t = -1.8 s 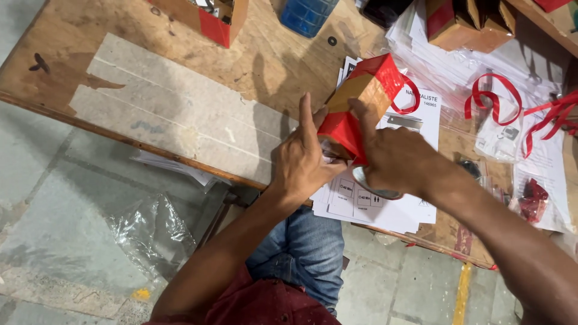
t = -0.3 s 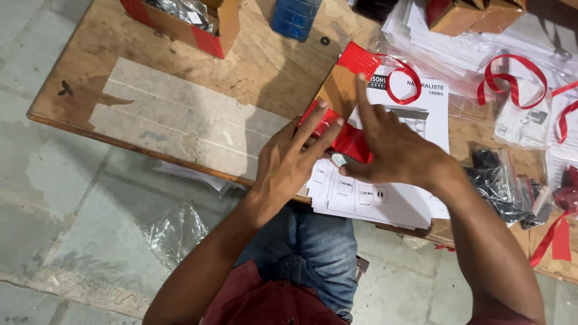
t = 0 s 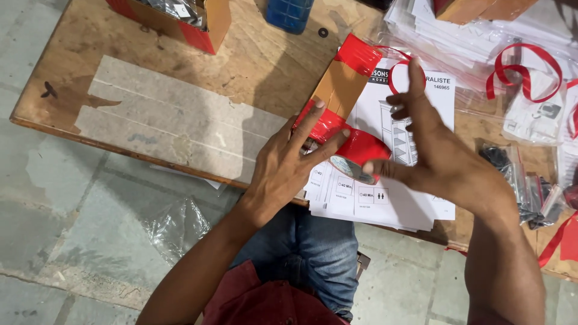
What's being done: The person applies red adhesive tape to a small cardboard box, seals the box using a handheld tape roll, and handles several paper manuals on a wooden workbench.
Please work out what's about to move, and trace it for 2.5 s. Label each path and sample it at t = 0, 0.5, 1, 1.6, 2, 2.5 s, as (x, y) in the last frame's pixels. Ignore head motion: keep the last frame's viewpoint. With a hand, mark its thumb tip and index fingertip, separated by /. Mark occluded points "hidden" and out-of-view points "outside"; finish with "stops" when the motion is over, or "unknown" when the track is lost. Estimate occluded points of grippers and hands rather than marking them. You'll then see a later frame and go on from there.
small cardboard box with red tape: (338, 90) (350, 82) (407, 150) stops
blue water bottle: (289, 14) (289, 14) outside (344, 220) (398, 200) (340, 250)
left hand: (305, 151)/(346, 131) (305, 146)/(352, 128) (320, 168)/(295, 120) outside/(449, 273) outside outside/(451, 254)
right hand: (367, 171)/(414, 62) (355, 33)/outside outside (309, 273)/(311, 190) (355, 193)/(407, 146) (312, 279)/(360, 197)

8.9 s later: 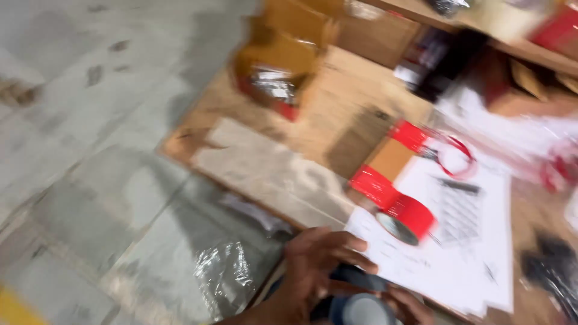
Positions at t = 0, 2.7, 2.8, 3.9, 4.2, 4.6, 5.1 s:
small cardboard box with red tape: (388, 162) (388, 162) (388, 162) (373, 162) (372, 162) (373, 161) (389, 165)
red tape roll: (406, 219) (406, 219) (406, 219) (390, 212) (389, 215) (395, 210) (438, 212)
left hand: (332, 289)/(333, 237) outside/(427, 322) (396, 301)/(412, 291) (362, 220)/(379, 189) (360, 221)/(368, 176) (350, 209)/(377, 195) (386, 232)/(401, 204)
right hand: (394, 313)/(389, 298) outside outside (393, 207)/(403, 188) (395, 213)/(409, 211) (391, 204)/(405, 206) outside

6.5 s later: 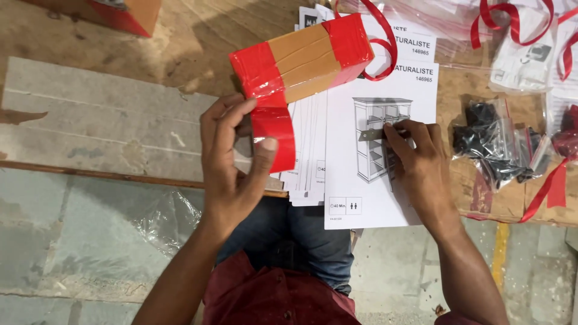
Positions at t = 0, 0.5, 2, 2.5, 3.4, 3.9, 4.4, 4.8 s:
red tape roll: (272, 141) (265, 152) (249, 153) (244, 155) (242, 153) (249, 162) (259, 163) (253, 170)
metal cutter blade: (379, 135) (379, 131) (371, 108) (292, 97) (304, 99) (345, 102) (345, 109) (344, 114)
left hand: (270, 138)/(252, 104) (291, 149)/(241, 99) (289, 154)/(236, 96) (293, 159)/(232, 94) (293, 165)/(234, 93) (300, 185)/(236, 104) (304, 190)/(244, 109) (303, 190)/(237, 114)
right hand: (397, 156)/(385, 126) (387, 142)/(389, 128) (375, 124)/(385, 108) (299, 119)/(281, 99) (319, 110)/(296, 100) (355, 110)/(349, 99) (304, 142)/(295, 112) (284, 159)/(268, 143)

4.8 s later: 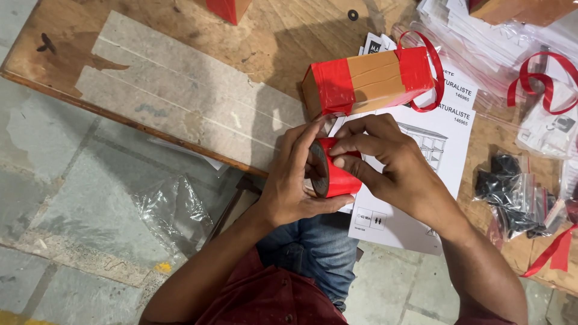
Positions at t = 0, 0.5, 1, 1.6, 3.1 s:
small cardboard box with red tape: (368, 81) (368, 81) (372, 78) (371, 80) (523, 316)
red tape roll: (335, 168) (387, 178) (443, 194) (468, 183) (472, 202)
red ribbon: (429, 72) (429, 72) (444, 76) (453, 87) outside
left hand: (349, 200)/(318, 119) (344, 161)/(320, 99) (346, 119)/(362, 70) (342, 117)/(350, 63) outside/(552, 228)
right hand: (345, 167)/(335, 150) (416, 181)/(415, 173) (479, 195)/(483, 192) (503, 202)/(502, 193) outside

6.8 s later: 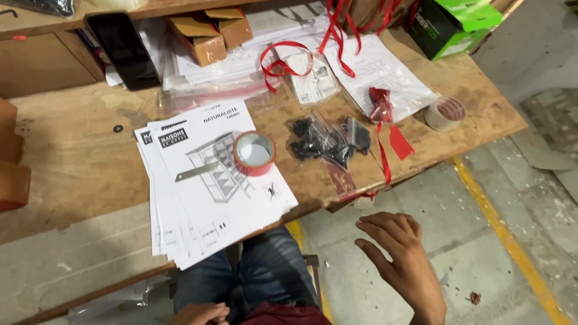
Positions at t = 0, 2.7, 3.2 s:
right hand: (358, 243)/(359, 223) (507, 50)/(516, 37) (491, 144)/(492, 134)

